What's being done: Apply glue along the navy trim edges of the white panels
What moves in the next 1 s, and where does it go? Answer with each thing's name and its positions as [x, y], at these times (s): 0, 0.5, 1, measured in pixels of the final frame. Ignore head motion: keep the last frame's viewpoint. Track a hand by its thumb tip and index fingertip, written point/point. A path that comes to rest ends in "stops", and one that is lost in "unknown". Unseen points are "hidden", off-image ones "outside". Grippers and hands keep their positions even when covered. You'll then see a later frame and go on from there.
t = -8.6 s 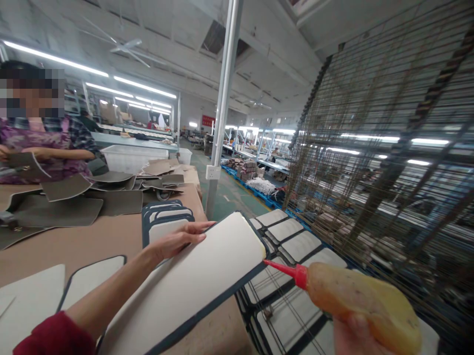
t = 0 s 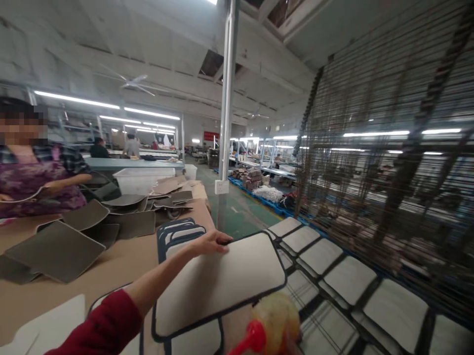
yellow glue bottle with red nozzle: hidden [361, 292] [368, 300]
white panel with navy trim: [221, 283] [211, 299] [207, 316]
left hand: [233, 256]/[234, 251] [225, 270]/[230, 262] [221, 278]/[231, 268]

